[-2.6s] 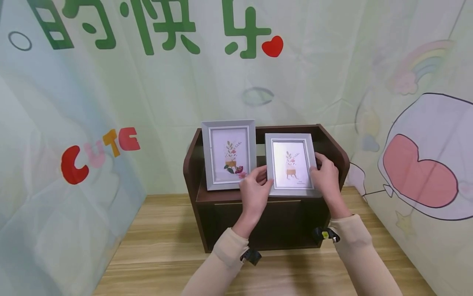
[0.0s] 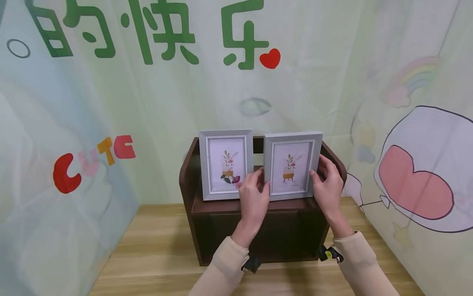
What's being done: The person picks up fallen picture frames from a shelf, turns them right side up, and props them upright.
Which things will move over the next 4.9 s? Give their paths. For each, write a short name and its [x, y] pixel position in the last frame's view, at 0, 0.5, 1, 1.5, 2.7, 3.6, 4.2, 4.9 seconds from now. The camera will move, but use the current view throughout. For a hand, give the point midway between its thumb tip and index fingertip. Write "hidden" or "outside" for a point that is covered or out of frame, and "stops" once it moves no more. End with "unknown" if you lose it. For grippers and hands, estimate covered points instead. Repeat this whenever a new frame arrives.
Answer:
left hand: [258, 174] [260, 176] [261, 178] [263, 180] [270, 183] [273, 184] [276, 186] [281, 188]
right hand: [304, 162] [305, 162] [304, 160] [302, 152] [286, 136] [278, 143] stops

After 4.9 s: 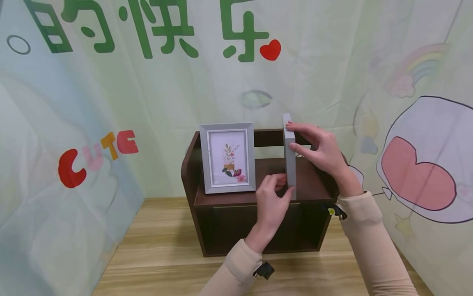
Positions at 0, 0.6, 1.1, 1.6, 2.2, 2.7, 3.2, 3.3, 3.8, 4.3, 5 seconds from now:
left hand: [282, 182] [282, 182] [277, 183] [278, 184] [277, 183] [271, 182] [263, 179] [261, 179] [255, 179] [252, 178] [251, 178]
right hand: [280, 138] [283, 138] [282, 138] [282, 138] [281, 138] [282, 138] [278, 138] [276, 139] [267, 141] stops

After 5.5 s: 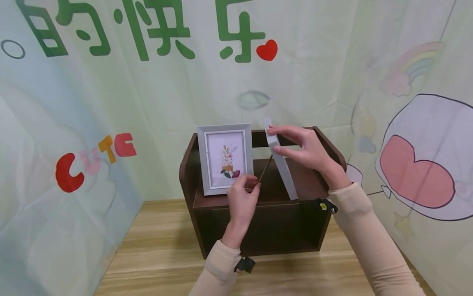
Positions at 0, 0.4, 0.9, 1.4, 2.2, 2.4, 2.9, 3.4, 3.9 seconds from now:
left hand: [250, 180] [255, 177] [270, 169] [274, 169] [263, 166] [259, 165] [255, 159] [256, 157] [257, 155]
right hand: [263, 142] [270, 133] [275, 136] [271, 139] [285, 143] [288, 145] [297, 149] [301, 152] [304, 153]

